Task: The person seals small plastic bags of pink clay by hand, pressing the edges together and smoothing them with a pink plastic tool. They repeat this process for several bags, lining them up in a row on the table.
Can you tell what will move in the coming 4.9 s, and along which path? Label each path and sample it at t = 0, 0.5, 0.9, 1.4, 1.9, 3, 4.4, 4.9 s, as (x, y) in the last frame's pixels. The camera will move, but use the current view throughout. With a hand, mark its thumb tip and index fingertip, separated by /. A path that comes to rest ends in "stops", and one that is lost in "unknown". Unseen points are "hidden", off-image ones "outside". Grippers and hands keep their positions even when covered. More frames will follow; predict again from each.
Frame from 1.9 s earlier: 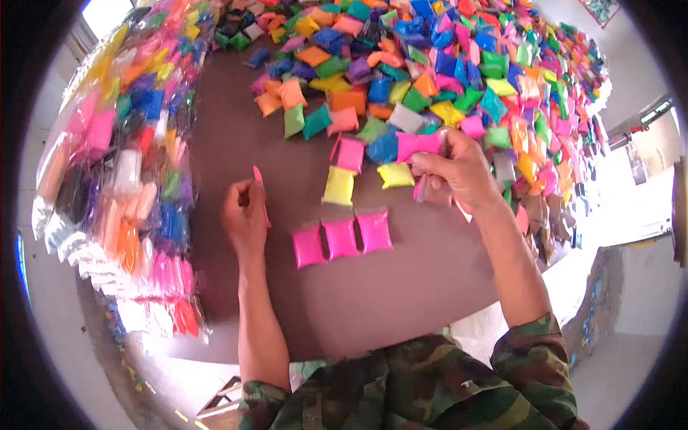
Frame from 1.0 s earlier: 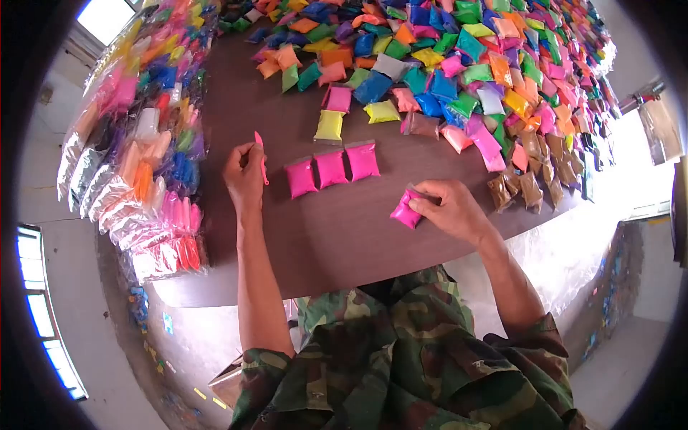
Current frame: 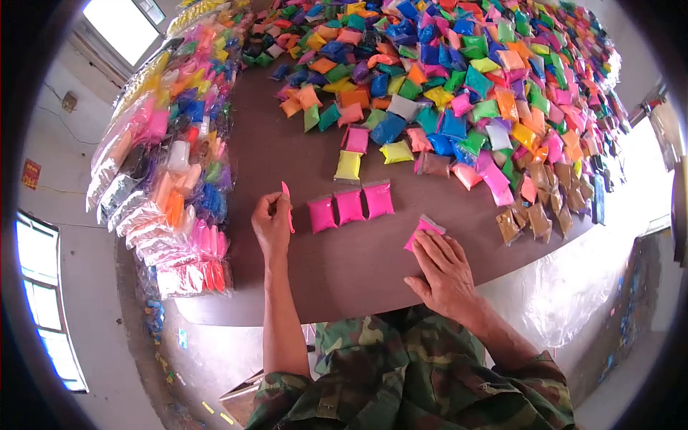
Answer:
pink plastic clay tool: (288, 205) (289, 205) (284, 206) (373, 276) hidden (425, 242) hidden hidden
small bag of pink clay: (424, 234) (422, 236) (422, 237) (414, 271) stops
left hand: (283, 195)/(285, 197) (284, 196)/(285, 197) (279, 197)/(282, 199) (365, 283)/(364, 280) (398, 271)/(394, 271) (418, 244)/(415, 245) (404, 268)/(398, 270) (399, 285)/(397, 287)
right hand: (411, 281)/(418, 240) (414, 274)/(425, 235) (419, 258)/(425, 237) (425, 291)/(416, 281) (413, 295)/(417, 279) (413, 294)/(419, 278) (420, 291)/(423, 278) (422, 287)/(423, 276)

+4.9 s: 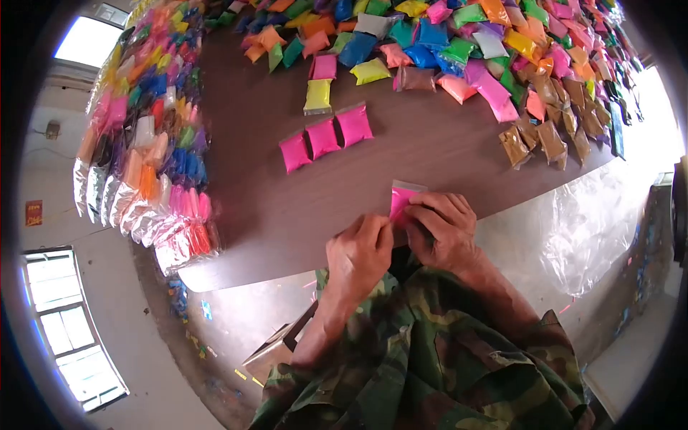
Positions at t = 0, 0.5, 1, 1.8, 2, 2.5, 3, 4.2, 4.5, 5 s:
pink plastic clay tool: hidden hidden (361, 208) (360, 217) (360, 220) (367, 212) (375, 205) hidden hidden hidden
small bag of pink clay: (405, 203) (397, 206) (394, 209) (395, 211) (396, 215) (395, 227) (395, 226) (397, 213) (399, 212) (406, 215)
left hand: (386, 221)/(382, 223) (373, 221)/(371, 224) (357, 216)/(353, 218) (354, 224)/(350, 227) (355, 231)/(349, 233) (374, 250)/(368, 252) (367, 211)/(363, 212) (367, 217)/(361, 219) (385, 216)/(379, 215) (397, 203)/(390, 203)
right hand: (413, 222)/(412, 208) (410, 221)/(408, 209) (404, 220)/(402, 205) (405, 226)/(407, 208) (405, 232)/(408, 211) (407, 223)/(414, 217) (409, 220)/(409, 212) (412, 208)/(417, 205) (413, 208)/(418, 198) (413, 213)/(423, 198)

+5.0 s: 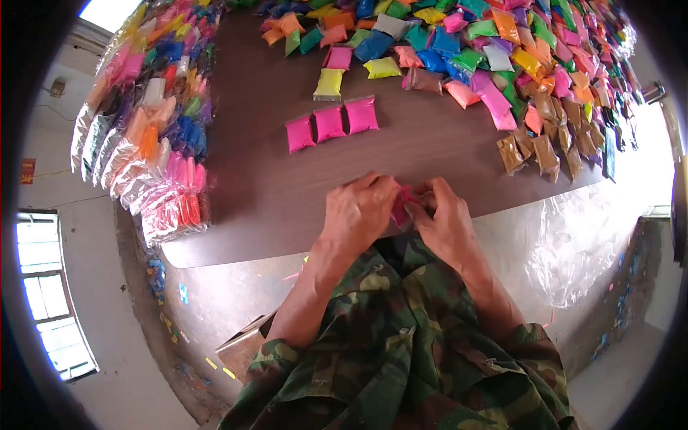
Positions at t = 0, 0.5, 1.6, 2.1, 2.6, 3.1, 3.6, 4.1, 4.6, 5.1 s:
pink plastic clay tool: hidden (345, 170) (332, 174) (333, 174) (332, 173) (331, 174) (330, 174) (281, 182) (277, 203) (277, 203)
small bag of pink clay: (402, 205) (401, 195) (390, 199) (387, 198) (387, 198) (392, 196) (390, 195) (396, 217) (393, 202) (373, 208)
left hand: (396, 191)/(389, 191) (336, 176)/(331, 175) (324, 180)/(319, 180) (325, 181)/(320, 181) (324, 181)/(320, 181) (324, 180)/(319, 180) (322, 181)/(318, 180) (278, 188)/(271, 185) (382, 216)/(374, 206) (368, 206)/(366, 208)
right hand: (410, 204)/(420, 191) (415, 206)/(419, 193) (389, 241)/(390, 195) (380, 244)/(379, 195) (379, 246)/(379, 195) (391, 244)/(392, 196) (389, 239)/(389, 193) (395, 225)/(394, 204) (392, 207)/(385, 196) (382, 221)/(380, 211)

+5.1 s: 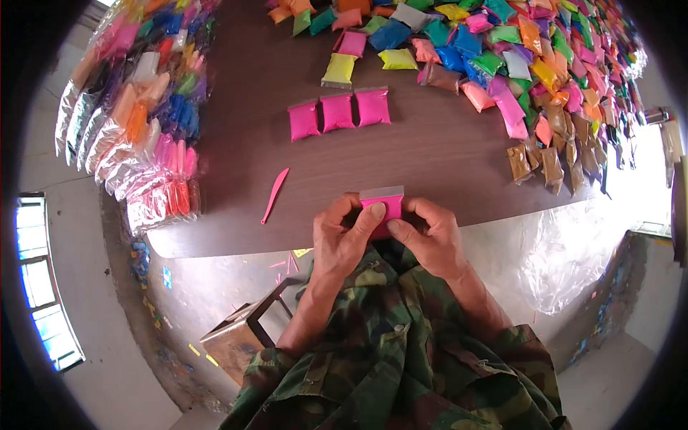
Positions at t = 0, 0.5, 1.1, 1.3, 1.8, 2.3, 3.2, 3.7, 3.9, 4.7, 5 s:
small bag of pink clay: (382, 209) (389, 211) (390, 205) (387, 204) (396, 203) (388, 210) (394, 196) (409, 165) (411, 164) (414, 176) (409, 177)
left hand: (379, 207)/(374, 208) (384, 213)/(380, 217) (388, 219)/(383, 215) (384, 219)/(378, 216) (389, 217)/(384, 210) (384, 210)/(382, 210) (378, 205)/(376, 199) (395, 185)/(394, 182) (399, 183)/(397, 178) (414, 170)/(408, 177) (410, 172)/(402, 181)
right hand: (391, 223)/(388, 212) (396, 214)/(392, 206) (397, 213)/(392, 198) (395, 215)/(389, 198) (399, 211)/(394, 202) (393, 210)/(390, 206) (397, 202)/(394, 191) (417, 185)/(416, 164) (420, 183)/(415, 166) (422, 180)/(415, 176) (421, 181)/(422, 186)

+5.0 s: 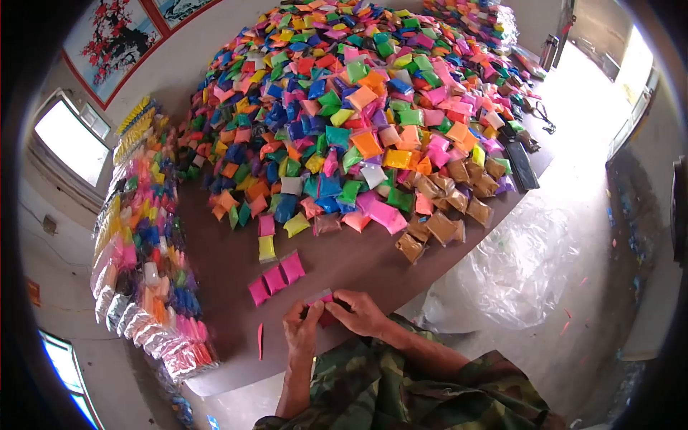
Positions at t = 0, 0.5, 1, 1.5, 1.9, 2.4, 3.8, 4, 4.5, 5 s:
small bag of pink clay: (321, 305) (316, 304) (314, 306) (315, 312) (318, 314) (320, 308) (256, 287) stops
left hand: (320, 303)/(321, 309) (315, 312)/(313, 312) (312, 315)/(313, 312) (310, 314)/(312, 318) (313, 316)/(312, 317) (320, 317)/(320, 314) (255, 291)/(252, 293) (254, 291)/(251, 292) (233, 278)/(230, 280) (261, 195)/(253, 186)
right hand: (328, 305)/(335, 306) (320, 309)/(322, 305) (317, 312)/(318, 307) (318, 311)/(322, 310) (320, 308)/(320, 305) (322, 304)/(322, 298) (320, 313)/(317, 303) (319, 314)/(316, 305) (297, 260)/(297, 258) (282, 246)/(285, 245)

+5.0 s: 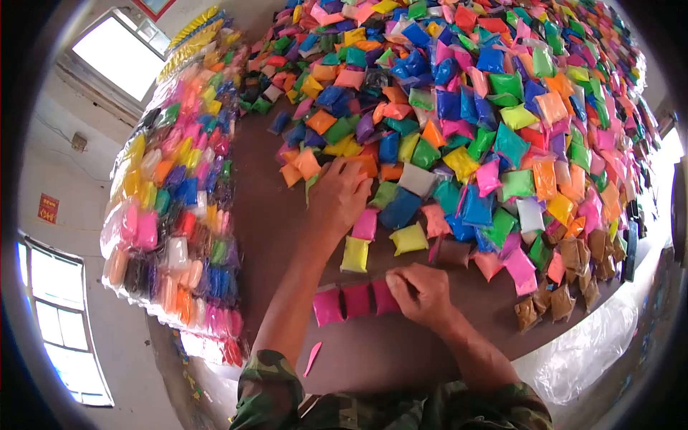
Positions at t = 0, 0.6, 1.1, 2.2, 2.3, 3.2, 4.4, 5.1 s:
small bag of pink clay: hidden hidden hidden hidden (341, 133) (368, 259) (389, 377) (395, 378)
left hand: (370, 182)/(360, 163) (372, 134)/(373, 112) (345, 128)/(337, 118) (382, 140)/(374, 125) (414, 145)/(407, 127) (355, 265)/(349, 271) (391, 382)/(389, 373) (389, 379)/(386, 370)
right hand: (390, 277)/(393, 276) (389, 278)/(390, 273) (386, 278)/(390, 268) (385, 278)/(391, 271) (386, 279)/(391, 272) (391, 290)/(395, 261) (392, 388)/(398, 378) (393, 389)/(404, 380)

